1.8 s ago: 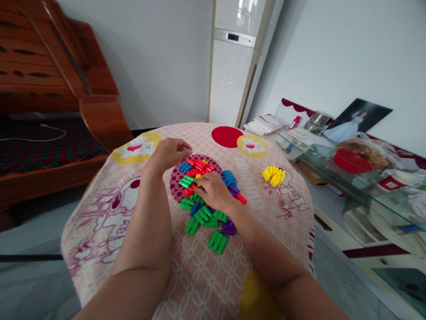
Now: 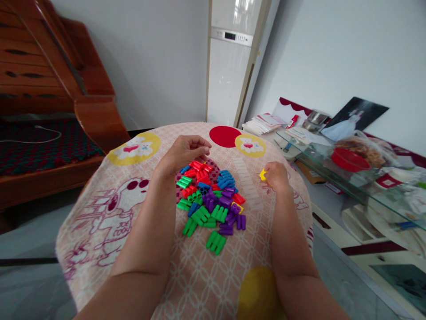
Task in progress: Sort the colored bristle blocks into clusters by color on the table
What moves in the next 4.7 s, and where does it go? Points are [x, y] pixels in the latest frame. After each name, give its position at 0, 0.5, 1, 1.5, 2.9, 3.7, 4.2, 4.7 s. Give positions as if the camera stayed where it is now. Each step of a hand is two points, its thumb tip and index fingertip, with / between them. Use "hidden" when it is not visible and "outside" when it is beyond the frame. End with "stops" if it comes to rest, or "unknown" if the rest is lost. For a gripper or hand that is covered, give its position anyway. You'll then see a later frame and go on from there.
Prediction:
yellow bristle block: [237, 207] [237, 207] [234, 207] [273, 180] [270, 176] hidden hidden hidden
red bristle block: [238, 199] [238, 199] [238, 199] [238, 199] [238, 199] [238, 199] [229, 196] [204, 203]
left hand: [213, 151]/[210, 149] [208, 148]/[207, 146] [201, 145]/[200, 143] [200, 144]/[199, 143] [198, 145]/[197, 144] [233, 192]/[231, 189] [193, 173]/[194, 171] unknown
right hand: [268, 173]/[264, 171] [252, 183]/[249, 186] [237, 207]/[236, 207] [271, 182]/[272, 183] [261, 181]/[260, 184] [250, 184]/[252, 191] [233, 194]/[232, 195] [205, 213]/[200, 202]

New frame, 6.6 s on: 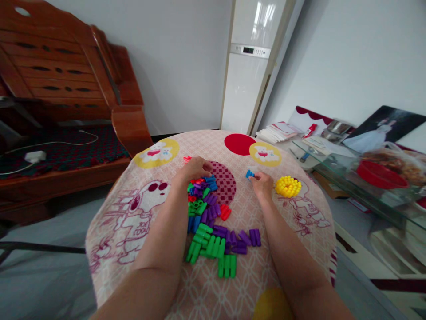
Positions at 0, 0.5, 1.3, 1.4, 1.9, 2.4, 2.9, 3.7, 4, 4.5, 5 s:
blue bristle block: [210, 180] [210, 180] [212, 175] [216, 172] [223, 178] [237, 178] [261, 174] [254, 177] [252, 180] stops
blue bristle block: hidden hidden hidden hidden hidden hidden hidden hidden [207, 178] [228, 175] [245, 167]
left hand: [208, 175]/[212, 172] [202, 174]/[207, 174] [206, 177]/[209, 176] [207, 175]/[210, 175] [218, 178]/[223, 176] [231, 181]/[234, 178] [218, 166]/[220, 163] [203, 168]/[206, 165] [205, 180]/[208, 177] [224, 173]/[226, 170] [224, 166]/[227, 161]
right hand: [250, 177]/[251, 178] [251, 178]/[251, 180] [255, 173]/[256, 171] [254, 172]/[252, 172] [242, 178]/[240, 180] [235, 183]/[234, 183] [257, 176]/[262, 177] [249, 180]/[253, 179] [252, 175]/[255, 175] [257, 171]/[254, 172] [247, 170]/[246, 173]

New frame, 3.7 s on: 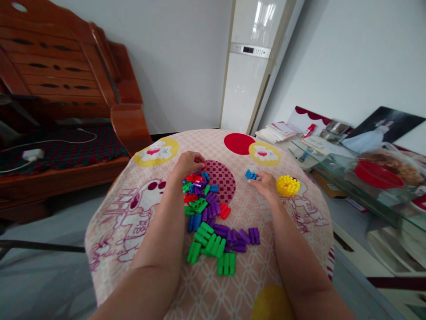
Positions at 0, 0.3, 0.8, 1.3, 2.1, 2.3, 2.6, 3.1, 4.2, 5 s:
blue bristle block: hidden [206, 177] [227, 174] [244, 166] [248, 173] [252, 174] hidden hidden [253, 179] [253, 179]
blue bristle block: hidden hidden hidden hidden [197, 162] [197, 162] [202, 158] [212, 161] [261, 169] [255, 183]
red bristle block: hidden hidden hidden hidden [202, 165] [202, 165] [210, 161] [228, 178] [229, 184] [229, 184]
left hand: [203, 167]/[205, 164] [204, 179]/[207, 176] [224, 172]/[226, 169] [224, 165]/[226, 160] [191, 162]/[196, 157] [192, 164]/[196, 159] [200, 161]/[204, 156] [213, 163]/[214, 159] [194, 174]/[199, 170] [199, 175]/[202, 169]
right hand: [248, 179]/[253, 178] [251, 174]/[254, 175] [256, 170]/[253, 172] [247, 169]/[245, 172] [248, 175]/[248, 175] [250, 172]/[250, 172] [246, 170]/[244, 171] [230, 178]/[232, 185] [261, 171]/[263, 176] [259, 175]/[260, 182]

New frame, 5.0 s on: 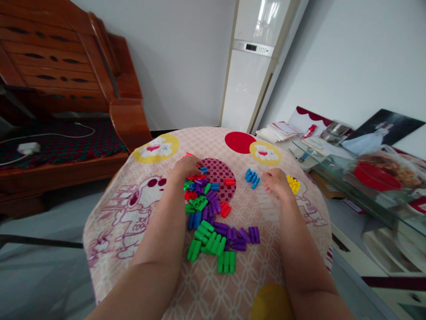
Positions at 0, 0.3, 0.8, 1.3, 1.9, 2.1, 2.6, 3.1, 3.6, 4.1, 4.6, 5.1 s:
blue bristle block: [203, 169] [205, 170] [211, 174] [246, 171] [249, 176] [249, 176] [248, 175] hidden hidden hidden hidden hidden
blue bristle block: [215, 187] [215, 187] [215, 187] [215, 187] [215, 187] [215, 187] [215, 187] [226, 176] [246, 172] stops
left hand: [199, 173]/[203, 167] [199, 174]/[204, 168] [206, 173]/[207, 171] [241, 175]/[242, 172] [246, 184]/[247, 182] [246, 184]/[248, 181] [214, 184]/[217, 182] [225, 174]/[227, 173] [240, 170]/[243, 169] [241, 170]/[246, 166] [181, 177]/[181, 169] [177, 176]/[177, 174]

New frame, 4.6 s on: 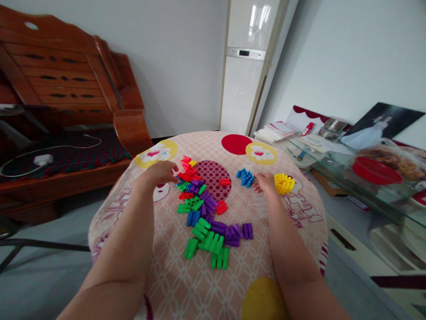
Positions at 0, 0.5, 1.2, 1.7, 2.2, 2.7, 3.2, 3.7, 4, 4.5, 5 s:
blue bristle block: [175, 177] [175, 173] [240, 180] [236, 181] [241, 176] [241, 176] [242, 175] hidden hidden hidden hidden
blue bristle block: hidden hidden hidden hidden hidden hidden hidden hidden hidden [192, 185] [219, 172]
left hand: [178, 179]/[179, 172] [174, 179]/[175, 177] [237, 185]/[242, 185] [233, 180]/[237, 179] [238, 173]/[238, 173] [238, 180]/[241, 174] [237, 179]/[240, 171] [195, 186]/[201, 182] [187, 186]/[192, 183] [187, 189]/[192, 185] [218, 177]/[221, 172]

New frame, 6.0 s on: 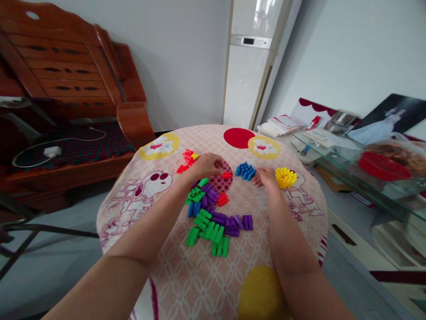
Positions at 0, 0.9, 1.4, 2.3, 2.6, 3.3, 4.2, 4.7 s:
blue bristle block: [194, 209] [197, 212] [237, 186] [240, 179] [242, 176] hidden hidden hidden
bunch of purple and green bristle blocks: [217, 227] [217, 227] [217, 227] [217, 227] [217, 227] [217, 227] [202, 223] [194, 221]
left hand: [219, 174]/[222, 171] [194, 206]/[199, 206] [239, 182]/[238, 184] [240, 176]/[239, 180] [239, 175]/[241, 177] [190, 158]/[191, 156] [181, 163]/[183, 159] [182, 160]/[185, 154]

